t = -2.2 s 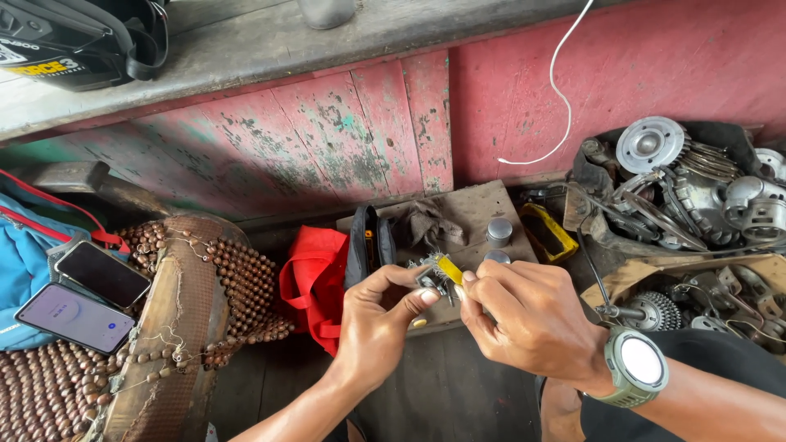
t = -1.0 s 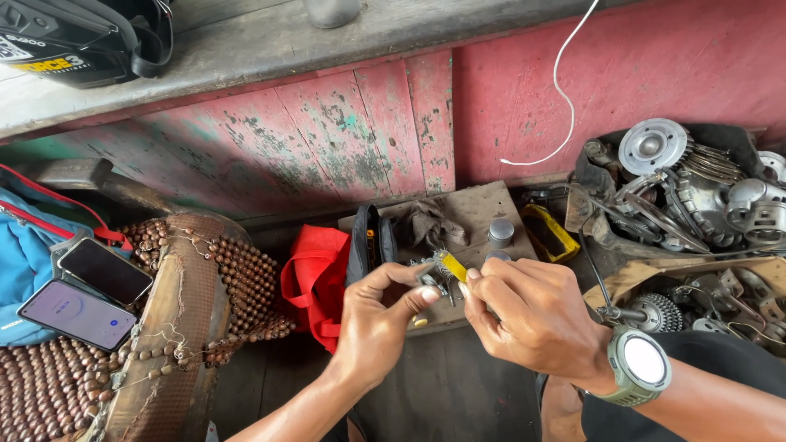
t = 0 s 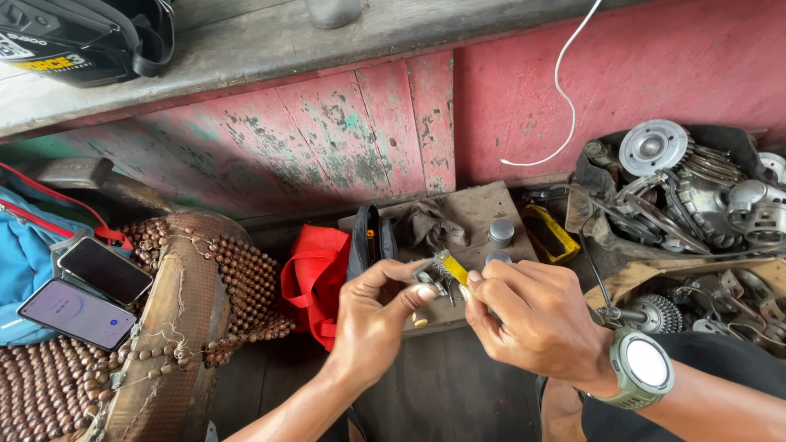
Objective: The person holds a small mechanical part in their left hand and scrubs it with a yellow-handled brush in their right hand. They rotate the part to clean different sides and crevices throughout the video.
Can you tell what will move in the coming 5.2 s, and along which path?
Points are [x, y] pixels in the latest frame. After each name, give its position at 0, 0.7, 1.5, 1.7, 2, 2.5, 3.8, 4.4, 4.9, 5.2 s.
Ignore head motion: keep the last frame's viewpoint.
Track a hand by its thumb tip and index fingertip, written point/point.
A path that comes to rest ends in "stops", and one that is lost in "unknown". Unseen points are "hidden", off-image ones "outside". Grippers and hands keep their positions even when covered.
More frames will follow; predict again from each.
yellow-handled wire brush: [457, 270] [456, 269] [457, 269] [455, 272] [456, 270] [456, 273] [417, 289] stops
small metal mechanical part: [426, 271] [427, 271] [426, 271] [422, 267] [428, 275] [428, 277] [386, 289] stops
left hand: [433, 290]/[427, 276] [434, 290]/[423, 282] [434, 289]/[425, 280] [427, 286]/[418, 273] [434, 291]/[425, 285] [436, 292]/[426, 286] [391, 305]/[386, 297] [399, 309]/[389, 302] [399, 311]/[392, 302] [394, 308]/[384, 301]
right hand: [467, 285]/[490, 303] [469, 281]/[492, 305] [468, 283]/[491, 304] [466, 286]/[489, 305] [468, 285]/[490, 304] [468, 285]/[492, 308] [427, 300]/[443, 316] [430, 298]/[448, 315] [427, 301]/[445, 316] [426, 304]/[451, 318]

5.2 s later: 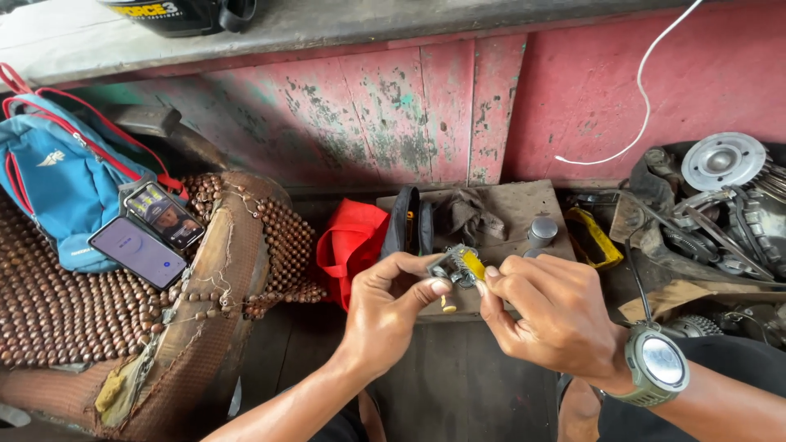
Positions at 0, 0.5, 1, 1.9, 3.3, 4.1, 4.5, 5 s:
yellow-handled wire brush: [475, 265] [480, 264] [490, 264] [534, 257] [527, 256] stops
small metal mechanical part: [440, 266] [443, 267] [453, 266] [494, 261] [487, 257] [486, 250] [488, 256] [489, 257]
left hand: [445, 285]/[436, 276] [447, 285]/[439, 274] [457, 284]/[451, 273] [499, 277]/[488, 269] [492, 275]/[482, 269] [491, 269]/[486, 255] stops
right hand: [483, 283]/[507, 300] [493, 279]/[513, 298] [498, 280]/[521, 300] [543, 277]/[563, 295] [534, 272]/[557, 293] stops

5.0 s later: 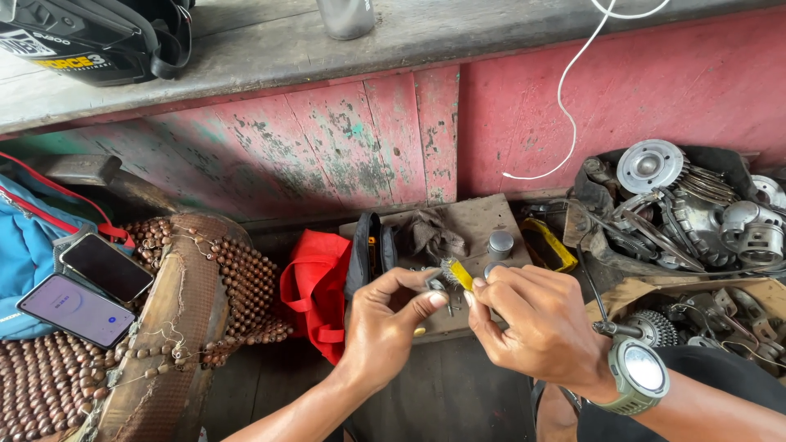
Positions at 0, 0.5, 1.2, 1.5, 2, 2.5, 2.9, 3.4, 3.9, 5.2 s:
yellow-handled wire brush: [463, 276] [463, 275] [459, 283] [459, 282] [494, 247] [534, 215] [510, 252] [510, 283] [501, 318] [496, 293]
small metal mechanical part: [436, 281] [437, 284] [433, 275] [431, 275] [438, 278] [446, 265] [447, 264] [451, 288] [446, 316] [449, 295]
left hand: [442, 296]/[439, 282] [443, 298]/[438, 288] [437, 292]/[434, 281] [435, 290]/[434, 278] [441, 296]/[437, 288] [442, 279]/[445, 267] [450, 277]/[449, 264] [448, 295]/[464, 296] [440, 318]/[458, 325] [446, 300]/[459, 295]
right hand: [472, 292]/[493, 311] [472, 292]/[492, 309] [467, 298]/[488, 315] [468, 297]/[489, 314] [496, 256]/[507, 270] [532, 226]/[530, 216] [496, 261]/[507, 269] [489, 297]/[497, 306] [481, 335]/[483, 339] [489, 302]/[494, 304]

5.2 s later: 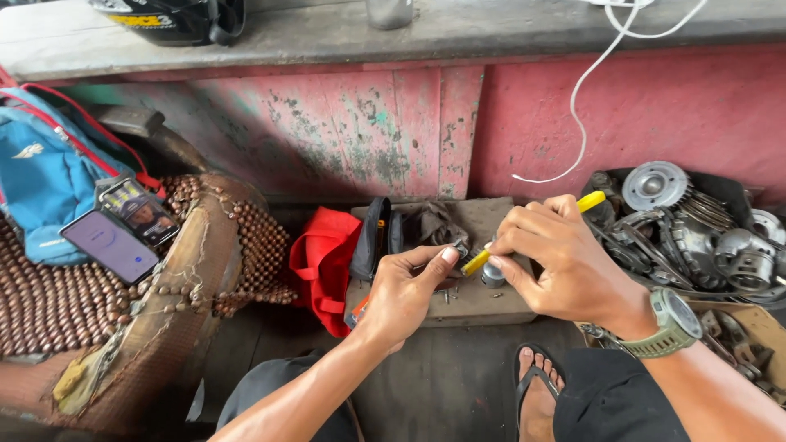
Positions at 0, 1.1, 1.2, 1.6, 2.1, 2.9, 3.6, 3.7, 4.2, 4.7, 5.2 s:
yellow-handled wire brush: [501, 249] [469, 266] [480, 254] [498, 257] [496, 248] [501, 254] [511, 244] [512, 244] [510, 245] [503, 257] [522, 239]
small metal mechanical part: [458, 250] [430, 261] [432, 259] [449, 258] stops
left hand: [455, 252]/[467, 253] [426, 264]/[438, 266] [428, 261]/[440, 262] [444, 261]/[455, 265] [445, 255]/[457, 267] [451, 254]/[461, 263] [451, 256]/[461, 266] [450, 253]/[459, 265] [448, 256]/[458, 265] [451, 257]/[458, 273] [446, 255]/[453, 271]
right hand: [493, 257]/[497, 259] [452, 278]/[459, 283] [469, 260]/[472, 263] [473, 270]/[487, 276] [485, 255]/[487, 258] [480, 265]/[484, 270] [487, 258]/[493, 262] [485, 258]/[493, 262] [483, 259]/[491, 265] [474, 269]/[485, 278] [496, 252]/[497, 258]

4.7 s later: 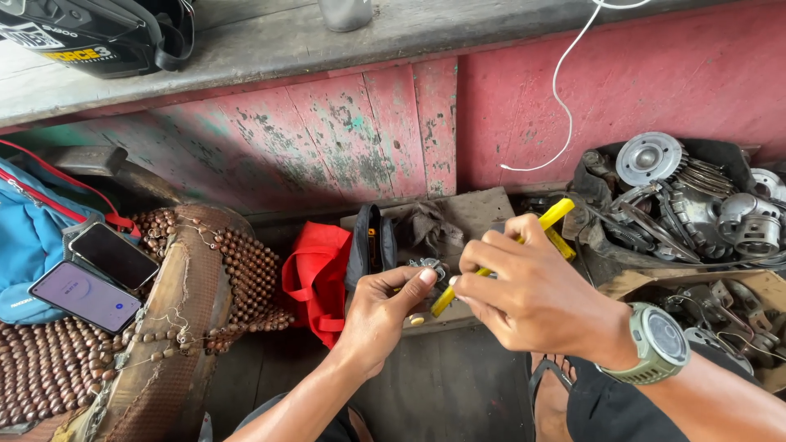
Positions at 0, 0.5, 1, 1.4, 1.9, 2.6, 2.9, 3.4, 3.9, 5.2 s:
yellow-handled wire brush: [485, 271] [503, 249] [494, 265] [502, 252] [493, 265] [505, 254] [506, 255] [493, 272] [502, 259] [515, 228]
left hand: [433, 273]/[444, 289] [427, 272]/[438, 287] [428, 273]/[433, 299] [426, 271]/[436, 285] [428, 272]/[433, 297] [430, 271]/[441, 289] [430, 272]/[441, 289] [434, 272]/[438, 293] [431, 269]/[441, 282] [411, 251]/[441, 236]
right hand: [457, 288]/[469, 296] [478, 266]/[479, 273] [467, 282]/[480, 290] [480, 266]/[481, 273] [465, 283]/[479, 290] [477, 267]/[485, 277] [476, 270]/[486, 278] [463, 291]/[479, 296] [472, 276]/[484, 281] [500, 235]/[500, 231]

